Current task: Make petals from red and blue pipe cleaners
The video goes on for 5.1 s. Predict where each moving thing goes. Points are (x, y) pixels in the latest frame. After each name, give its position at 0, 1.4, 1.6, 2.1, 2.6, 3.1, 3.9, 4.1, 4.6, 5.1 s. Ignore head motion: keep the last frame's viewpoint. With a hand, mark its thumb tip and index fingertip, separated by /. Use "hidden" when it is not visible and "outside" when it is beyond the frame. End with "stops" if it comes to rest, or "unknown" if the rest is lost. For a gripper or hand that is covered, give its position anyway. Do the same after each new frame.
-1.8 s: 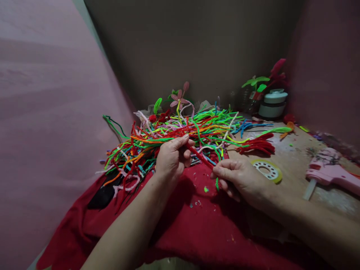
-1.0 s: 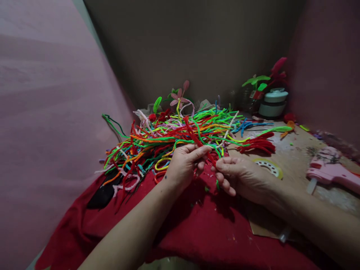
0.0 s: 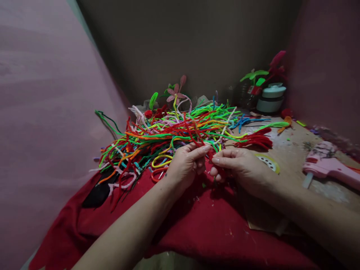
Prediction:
red pipe cleaner: (207, 152) (211, 157) (213, 154) (211, 153) (210, 153) (209, 154) (209, 161) (210, 162) stops
left hand: (264, 147)/(260, 150) (263, 161)/(270, 164) (263, 169)/(266, 171) (263, 155)/(256, 163) (267, 163)/(258, 171) (258, 153)/(256, 158) (258, 156)/(254, 164) (260, 157)/(257, 165) (263, 155)/(260, 163) (264, 156)/(263, 161)
right hand: (262, 159)/(267, 167) (265, 165)/(270, 171) (264, 167)/(269, 176) (271, 160)/(269, 168) (270, 166)/(270, 175) (264, 159)/(269, 169) (263, 163)/(264, 171) (263, 168)/(266, 176) (260, 169)/(270, 182) (258, 170)/(264, 181)

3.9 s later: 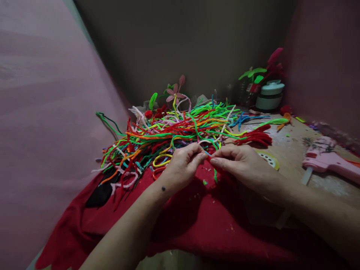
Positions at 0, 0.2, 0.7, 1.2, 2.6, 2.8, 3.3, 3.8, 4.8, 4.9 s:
red pipe cleaner: (209, 159) (210, 160) (210, 161) (212, 161) (222, 148) (223, 148) (222, 153) (224, 150) (218, 151) (219, 151)
left hand: (258, 153)/(254, 162) (260, 155)/(257, 162) (263, 152)/(260, 160) (264, 153)/(262, 158) (275, 163)/(276, 174) (276, 164)/(274, 178) (277, 175)/(276, 184) (268, 165)/(276, 165) (265, 164)/(265, 167) (264, 165)/(264, 169)
right hand: (263, 160)/(264, 168) (263, 165)/(266, 172) (260, 166)/(270, 179) (258, 167)/(264, 177) (267, 150)/(266, 156) (265, 150)/(267, 156) (269, 146)/(276, 150) (270, 146)/(275, 147) (266, 158)/(272, 162) (267, 159)/(271, 162)

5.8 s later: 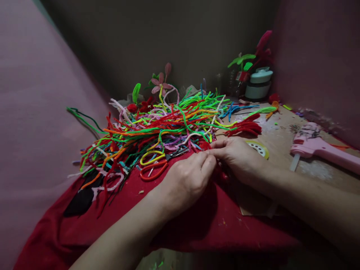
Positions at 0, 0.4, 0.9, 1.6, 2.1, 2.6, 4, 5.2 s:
red pipe cleaner: (205, 147) (203, 147) (201, 148) (206, 145) (208, 147) (197, 143) (201, 151) (207, 153)
left hand: (260, 168)/(264, 165) (258, 152)/(244, 141) (263, 156)/(251, 137) (264, 158)/(262, 146) (258, 150)/(257, 158) (246, 141)/(245, 150) (256, 151)/(256, 154) (261, 160)/(259, 168)
right hand: (255, 154)/(261, 157) (253, 149)/(260, 153) (253, 149)/(255, 149) (258, 143)/(262, 145) (257, 156)/(256, 155) (250, 156)/(255, 160) (258, 134)/(256, 137) (258, 139)/(264, 147)

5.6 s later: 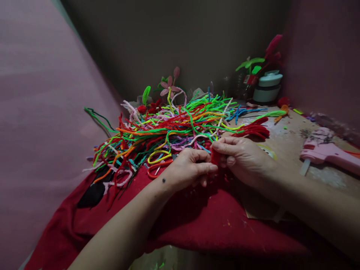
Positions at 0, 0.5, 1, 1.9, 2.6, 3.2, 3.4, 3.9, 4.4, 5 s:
red pipe cleaner: (215, 156) (215, 157) (209, 148) (204, 157) (202, 156) (204, 152) (205, 152) (204, 153) (204, 158) (208, 157)
left hand: (269, 168)/(264, 175) (270, 169)/(263, 175) (265, 155)/(259, 142) (263, 152)/(262, 155) (258, 146)/(256, 154) (264, 149)/(259, 159) (266, 151)/(258, 161) (266, 152)/(258, 158) (263, 150)/(258, 155) (270, 158)/(264, 164)
right hand: (263, 143)/(272, 152) (264, 143)/(272, 149) (257, 152)/(261, 162) (254, 162)/(260, 174) (259, 155)/(261, 158) (263, 159)/(265, 168) (266, 160)/(266, 168) (262, 161)/(263, 166) (258, 157)/(261, 160) (261, 169)/(263, 165)

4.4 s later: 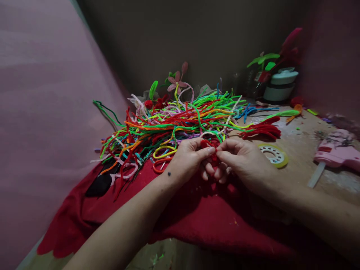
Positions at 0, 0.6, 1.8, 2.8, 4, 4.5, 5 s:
red pipe cleaner: (212, 152) (216, 151) (209, 152) (216, 143) (223, 135) (226, 138) (221, 136)
left hand: (272, 147)/(267, 152) (280, 155)/(272, 161) (275, 156)/(267, 158) (275, 151)/(267, 153) (280, 155)/(272, 160) (265, 150)/(266, 157) (279, 146)/(277, 142)
right hand: (266, 154)/(269, 157) (269, 166)/(271, 162) (261, 166)/(263, 174) (263, 150)/(270, 165) (274, 138)/(276, 148) (272, 139)/(275, 147) (271, 140)/(277, 155)

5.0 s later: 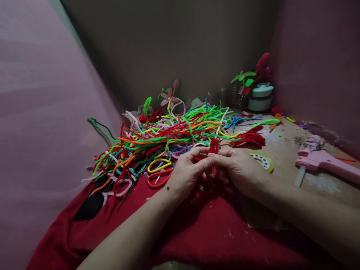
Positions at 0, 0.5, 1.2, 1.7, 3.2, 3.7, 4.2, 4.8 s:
left hand: (267, 158)/(266, 153) (263, 161)/(259, 166) (261, 160)/(260, 161) (260, 159)/(260, 161) (262, 157)/(261, 163) (261, 157)/(262, 162) (264, 160)/(260, 161) (257, 156)/(258, 159)
right hand: (260, 152)/(267, 166) (262, 149)/(261, 154) (259, 154)/(260, 162) (265, 140)/(255, 151) (261, 158)/(260, 160) (259, 154)/(262, 158) (261, 156)/(267, 163) (259, 155)/(264, 160)

